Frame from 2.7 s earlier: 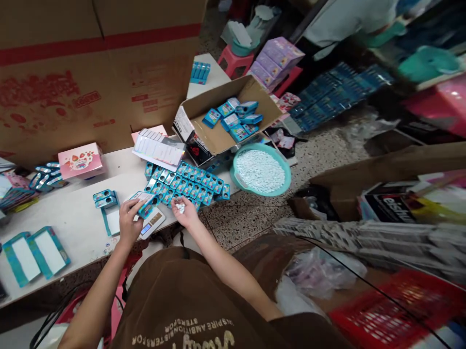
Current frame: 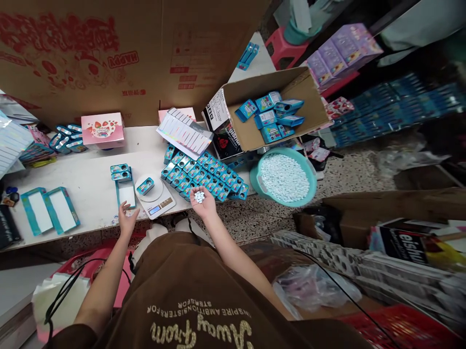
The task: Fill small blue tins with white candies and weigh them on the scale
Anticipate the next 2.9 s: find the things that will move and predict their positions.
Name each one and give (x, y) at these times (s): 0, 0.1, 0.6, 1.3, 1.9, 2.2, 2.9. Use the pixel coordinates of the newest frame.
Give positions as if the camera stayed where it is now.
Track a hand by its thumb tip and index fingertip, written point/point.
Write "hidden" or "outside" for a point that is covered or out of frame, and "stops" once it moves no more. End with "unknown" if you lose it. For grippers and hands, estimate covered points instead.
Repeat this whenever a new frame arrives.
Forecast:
small blue tin: (146, 185) (146, 185) (146, 185) (188, 171) (259, 176) (254, 178) (224, 177)
handful of white candies: (199, 196) (198, 197) (199, 199) (244, 177) hidden hidden (249, 176)
left hand: (139, 209)/(127, 201) (138, 210)/(126, 202) (139, 207)/(128, 199) (191, 179)/(188, 166) (257, 180)/(271, 167) (254, 181)/(269, 173) (233, 182)/(223, 171)
right hand: (202, 187)/(203, 189) (201, 188)/(201, 189) (202, 190)/(203, 192) (249, 169)/(252, 171) (284, 160)/(271, 158) (257, 163)/(257, 161) (249, 166)/(255, 165)

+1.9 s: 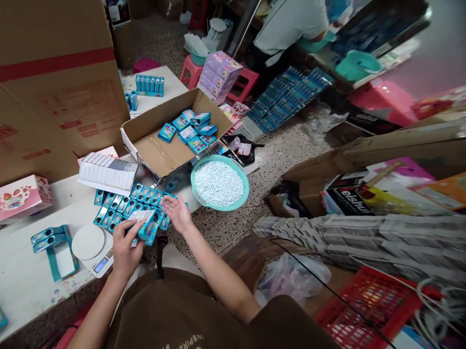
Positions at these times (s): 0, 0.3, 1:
small blue tin: (148, 225) (150, 224) (127, 230)
left hand: (141, 233)/(145, 219) (145, 232)/(155, 219) (129, 237)/(120, 227)
right hand: (179, 194)/(166, 196) (159, 203)/(154, 204) (155, 207)/(153, 208)

